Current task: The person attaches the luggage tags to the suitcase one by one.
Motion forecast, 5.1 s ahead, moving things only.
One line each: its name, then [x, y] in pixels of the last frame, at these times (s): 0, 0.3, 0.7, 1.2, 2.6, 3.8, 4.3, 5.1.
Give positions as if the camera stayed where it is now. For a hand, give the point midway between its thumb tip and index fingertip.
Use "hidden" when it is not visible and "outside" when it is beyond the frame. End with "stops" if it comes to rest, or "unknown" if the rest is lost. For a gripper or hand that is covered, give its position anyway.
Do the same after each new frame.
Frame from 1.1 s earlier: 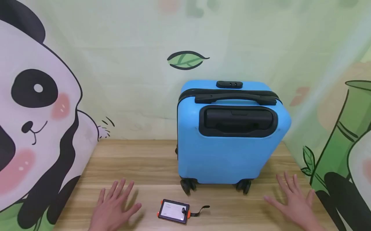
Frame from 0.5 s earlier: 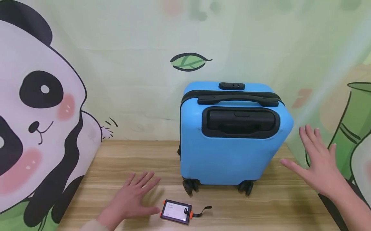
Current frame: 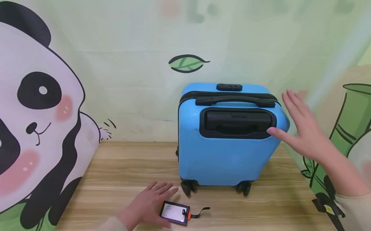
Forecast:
black and orange luggage tag with white card and strap: [174, 212] [174, 212] [174, 212] [177, 213] [175, 204] [193, 152] [203, 141] [205, 139]
left hand: [174, 199] [177, 200] [178, 201] [180, 204] [181, 196] [195, 146] [203, 135] [205, 132]
right hand: [267, 112] [260, 107] [257, 109] [256, 110] unknown

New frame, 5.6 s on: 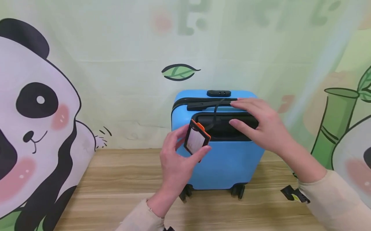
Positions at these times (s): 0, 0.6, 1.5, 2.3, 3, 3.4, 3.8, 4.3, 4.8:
black and orange luggage tag with white card and strap: [197, 140] [194, 139] [190, 139] [189, 141] [190, 144] [192, 146] stops
left hand: [196, 134] [196, 134] [191, 133] [189, 136] [191, 139] stops
right hand: [225, 114] [216, 115] [207, 118] [204, 129] [202, 129] stops

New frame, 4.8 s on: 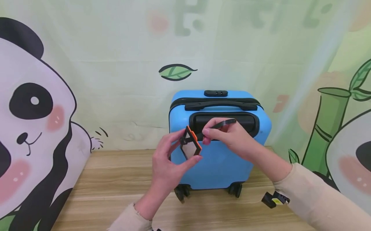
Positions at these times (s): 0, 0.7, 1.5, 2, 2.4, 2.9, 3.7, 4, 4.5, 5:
black and orange luggage tag with white card and strap: [190, 146] [190, 148] [196, 148] [198, 153] [198, 153] [199, 152] [204, 147] [205, 146] [206, 145] [207, 140]
left hand: [191, 141] [191, 143] [185, 133] [194, 136] [196, 142] [199, 145] [203, 137] [203, 135] [206, 133] [209, 128]
right hand: [200, 132] [197, 135] [202, 130] [202, 130] [202, 132] [201, 131] [209, 107] [207, 109] [210, 109] [212, 107]

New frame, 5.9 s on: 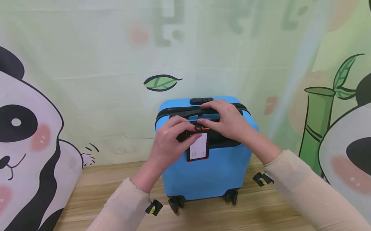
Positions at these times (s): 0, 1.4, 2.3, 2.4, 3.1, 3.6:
right hand: [197, 115] [197, 114] [197, 114] [197, 114] [204, 111] [197, 110]

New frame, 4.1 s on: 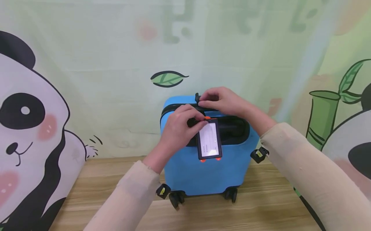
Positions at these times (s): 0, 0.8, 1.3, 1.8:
black and orange luggage tag with white card and strap: [209, 139] [209, 133] [207, 131] [205, 130]
left hand: [202, 121] [200, 113] [198, 111] [198, 108]

